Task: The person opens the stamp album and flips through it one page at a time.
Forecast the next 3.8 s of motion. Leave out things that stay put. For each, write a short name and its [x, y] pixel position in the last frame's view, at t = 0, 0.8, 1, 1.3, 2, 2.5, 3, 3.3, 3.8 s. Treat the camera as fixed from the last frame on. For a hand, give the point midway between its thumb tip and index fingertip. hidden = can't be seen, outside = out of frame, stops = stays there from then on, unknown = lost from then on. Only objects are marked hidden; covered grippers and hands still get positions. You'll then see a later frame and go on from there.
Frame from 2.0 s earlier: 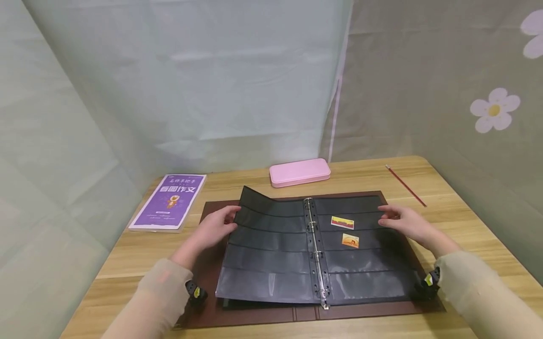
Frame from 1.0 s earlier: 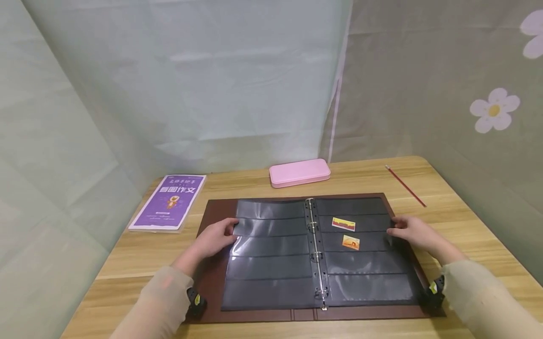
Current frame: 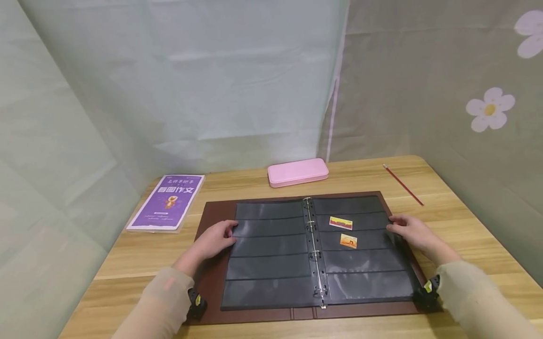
black album page with yellow stamps: [360, 249] [361, 247] [362, 247] [362, 246] [364, 240] [363, 235] [358, 228] [355, 223] [345, 220]
left hand: [228, 232] [227, 234] [227, 233] [228, 229] [231, 221] [232, 218] [234, 216] stops
right hand: [379, 223] [382, 221] [383, 219] [381, 215] [382, 205] [376, 192] [361, 182] [353, 173] [341, 168]

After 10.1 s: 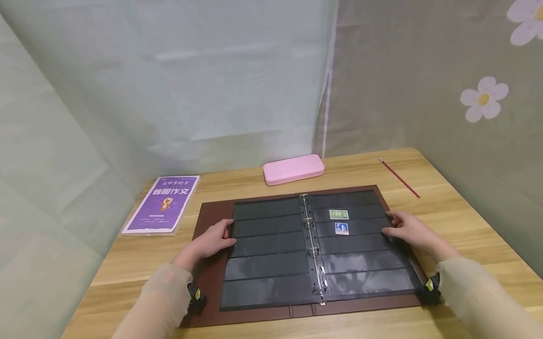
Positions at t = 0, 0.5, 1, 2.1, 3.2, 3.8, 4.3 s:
black album page with green and blue stamps: [358, 244] [358, 244] [358, 244] [359, 242] [360, 230] [349, 221] [341, 218]
left hand: [224, 231] [225, 230] [224, 231] [224, 227] [230, 210] [240, 198] [247, 186]
right hand: [377, 223] [378, 221] [377, 222] [379, 215] [367, 185] [346, 174] [333, 168]

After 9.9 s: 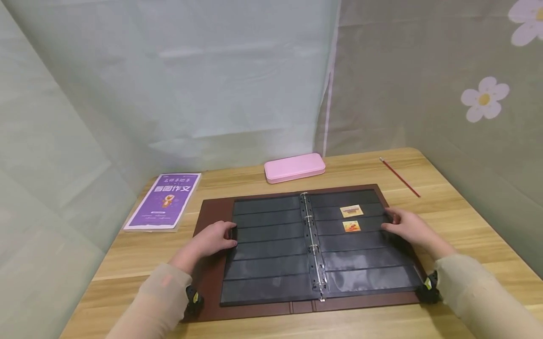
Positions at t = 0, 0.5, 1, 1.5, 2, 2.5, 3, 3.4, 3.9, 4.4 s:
black album page with beige and orange stamps: [359, 243] [359, 243] [360, 240] [360, 238] [362, 235] [362, 227] [356, 220] [348, 217] [339, 216] [328, 217]
left hand: [226, 234] [227, 235] [227, 234] [231, 228] [232, 224] [233, 220] [237, 217] [238, 216] [244, 212] [250, 200]
right hand: [375, 219] [377, 219] [380, 215] [381, 215] [378, 206] [373, 191] [358, 178] [346, 175] [334, 171] [319, 168]

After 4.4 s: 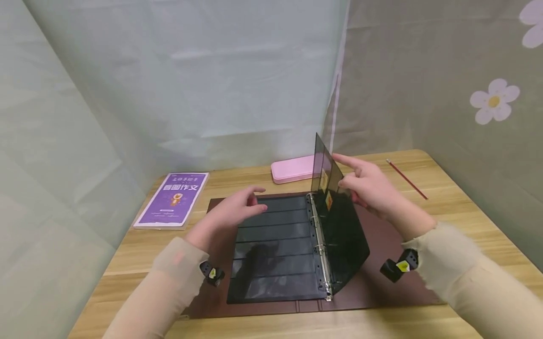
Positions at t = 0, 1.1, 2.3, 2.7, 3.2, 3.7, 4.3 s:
black album page with beige and orange stamps: [336, 216] [320, 218] [307, 227] [302, 227] [294, 229] [282, 232] [274, 240]
left hand: [257, 199] [284, 180] [293, 177] [286, 175] [270, 178] [246, 187] [230, 206]
right hand: [327, 168] [310, 170] [294, 178] [293, 182] [313, 185] [336, 187] [352, 188]

